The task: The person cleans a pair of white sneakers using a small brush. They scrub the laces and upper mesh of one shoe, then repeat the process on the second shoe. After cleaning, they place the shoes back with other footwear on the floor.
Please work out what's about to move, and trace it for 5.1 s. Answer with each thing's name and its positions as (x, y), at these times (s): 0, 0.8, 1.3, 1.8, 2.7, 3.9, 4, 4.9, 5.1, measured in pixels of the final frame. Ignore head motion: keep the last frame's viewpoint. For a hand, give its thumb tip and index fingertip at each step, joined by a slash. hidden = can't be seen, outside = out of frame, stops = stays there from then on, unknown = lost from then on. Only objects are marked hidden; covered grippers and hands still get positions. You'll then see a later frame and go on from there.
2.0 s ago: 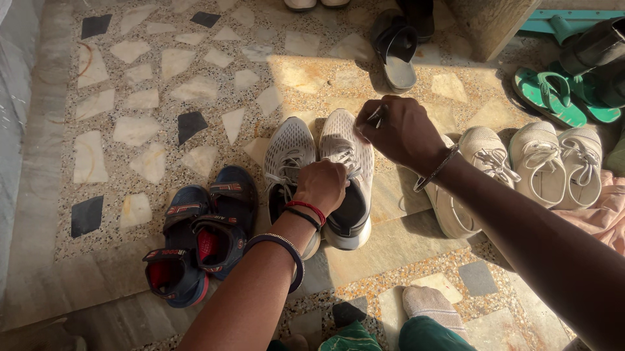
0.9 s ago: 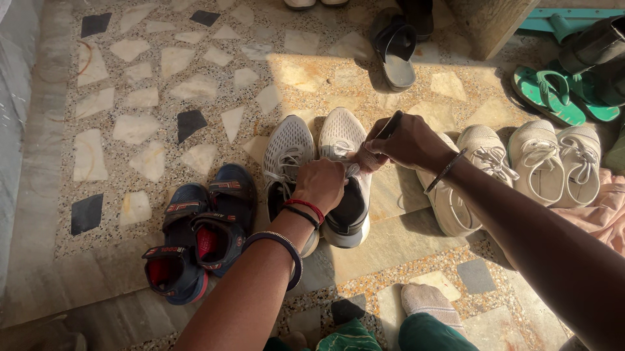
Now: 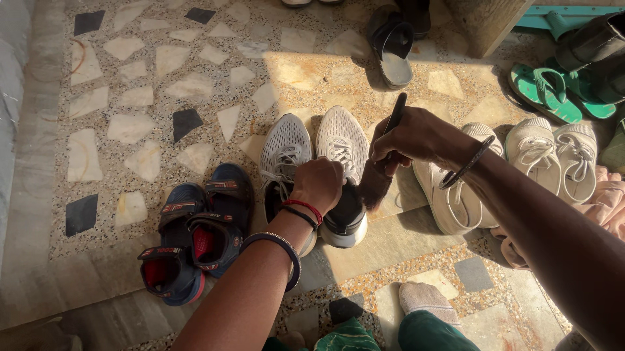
small brush with dark handle: (383, 161) (376, 141) (375, 157) (368, 139) (346, 171) (374, 144) (379, 154) (392, 125) (391, 103)
white mesh sneaker: (343, 175) (343, 175) (342, 174) (328, 158) (324, 159) (324, 158) (325, 156) (326, 152) (329, 158)
left hand: (344, 177)/(333, 177) (345, 177)/(336, 178) (336, 174)/(334, 176) (328, 158)/(319, 157) (302, 219)/(290, 149) (334, 213)/(319, 191) (331, 215)/(323, 195) (318, 159)/(312, 151) (333, 179)/(324, 171)
right hand: (373, 152)/(377, 157) (376, 132)/(375, 136) (371, 148)/(374, 154) (367, 129)/(367, 132) (339, 165)/(338, 170) (376, 132)/(371, 134) (379, 146)/(374, 149) (393, 121)/(389, 122) (396, 93)/(390, 94)

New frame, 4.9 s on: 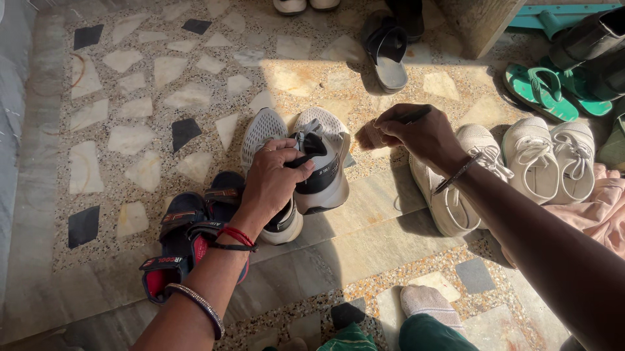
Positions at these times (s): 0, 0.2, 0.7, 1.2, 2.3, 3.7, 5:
small brush with dark handle: (385, 129) (382, 108) (380, 117) (384, 162) (362, 131) (316, 130) (328, 104)
white mesh sneaker: (320, 158) (323, 164) stops
left hand: (313, 165)/(307, 157) (329, 184)/(320, 176) (356, 212)/(340, 154) (357, 227)/(342, 157) (357, 227)/(339, 158) (359, 224)/(342, 159) (360, 223)/(343, 162)
right hand: (385, 125)/(382, 126) (387, 98)/(381, 99) (383, 106)/(378, 109) (389, 141)/(383, 148) (365, 124)/(362, 124) (312, 122)/(313, 124) (318, 104)/(317, 104)

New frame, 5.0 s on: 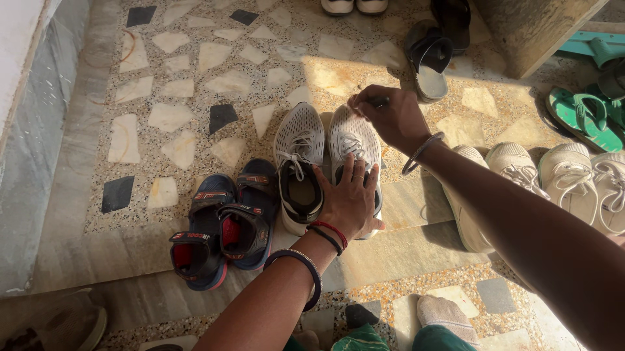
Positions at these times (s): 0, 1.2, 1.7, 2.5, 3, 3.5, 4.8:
small brush with dark handle: (367, 104) (393, 114) (406, 121) (404, 133) (392, 136) (391, 145) (408, 132)
right hand: (357, 104)/(356, 103) (396, 106)/(391, 106) (398, 120)/(395, 119) (405, 126)/(400, 128) (395, 128)/(392, 130) (392, 138)/(390, 137) (404, 134)/(401, 136)

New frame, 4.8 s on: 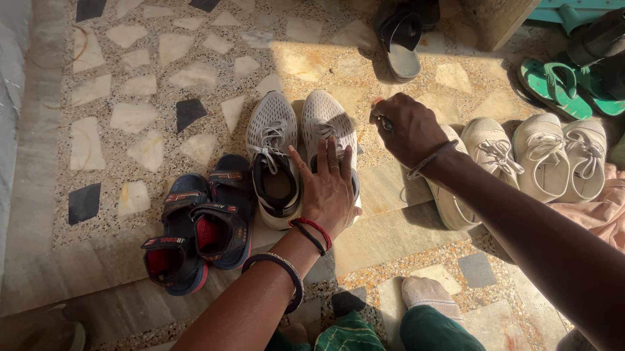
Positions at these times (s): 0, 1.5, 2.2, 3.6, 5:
small brush with dark handle: (381, 117) (393, 176) stops
white mesh sneaker: (329, 155) (72, 135) (51, 109) hidden hidden
white mesh sneaker: (273, 157) outside (5, 131) hidden hidden
left hand: (360, 213)/(346, 145) (17, 221)/outside (5, 168)/(7, 157) outside outside
right hand: (379, 119)/(376, 121) (93, 183)/(95, 161) (64, 145)/(58, 138) outside outside

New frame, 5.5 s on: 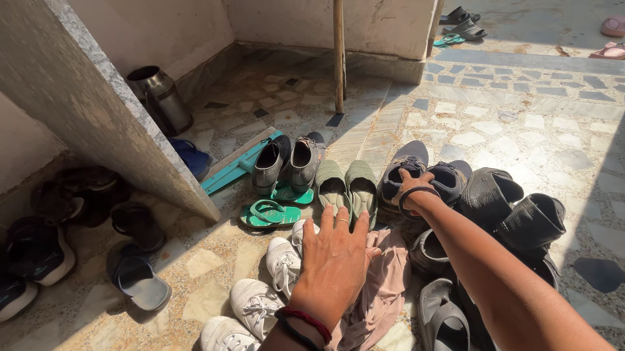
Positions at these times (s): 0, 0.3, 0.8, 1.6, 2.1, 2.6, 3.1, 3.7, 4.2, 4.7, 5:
navy New Balance sneaker: (404, 174) (407, 171) (405, 176) (251, 227) (245, 230) (260, 225) stops
navy New Balance sneaker: (446, 183) (451, 181) (459, 177) (208, 192) (211, 193) (223, 215) (223, 215) (221, 185) (253, 177) (205, 162) (159, 115)
left hand: (378, 252)/(361, 211) (378, 245)/(361, 206) (370, 237)/(352, 196) (157, 289)/(130, 247) (154, 278)/(133, 241) (127, 293)/(128, 252) (93, 330)/(89, 283) (109, 292)/(96, 255) (129, 239)/(120, 214) (137, 217)/(131, 189) (136, 205)/(123, 173)
right hand: (394, 201)/(404, 171) (397, 204)/(401, 175) (421, 185)/(418, 177) (266, 204)/(251, 192) (260, 202)/(245, 197) (218, 295)/(224, 294) (181, 304)/(185, 298) (218, 187)/(221, 174) (233, 191)/(235, 168) (214, 158)/(231, 116) (219, 103)/(244, 62)

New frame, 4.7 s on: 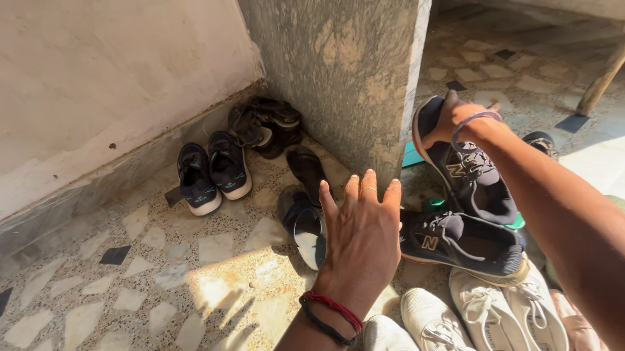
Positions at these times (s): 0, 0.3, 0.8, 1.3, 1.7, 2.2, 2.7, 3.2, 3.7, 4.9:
navy New Balance sneaker: (459, 246) (459, 246) (459, 246) (459, 246) (465, 242) (459, 241) (469, 245) (501, 167) (507, 293) (480, 293)
navy New Balance sneaker: (467, 166) (486, 99) outside stops
left hand: (393, 216)/(392, 179) (425, 212)/(421, 166) (391, 240)/(391, 195) (401, 262)/(404, 208) (408, 256)/(408, 207) (398, 252)/(397, 208) (396, 249)/(395, 206) (411, 252)/(416, 202) (412, 264)/(406, 212) (359, 275)/(370, 229)
right hand: (426, 150)/(458, 103) (485, 87)/(551, 36) (508, 178)/(526, 147) (512, 270)/(513, 211) (417, 268)/(398, 216) (407, 258)/(386, 206) (408, 255)/(386, 204) (484, 152)/(549, 78) (503, 243)/(518, 168) (465, 243)/(451, 238)

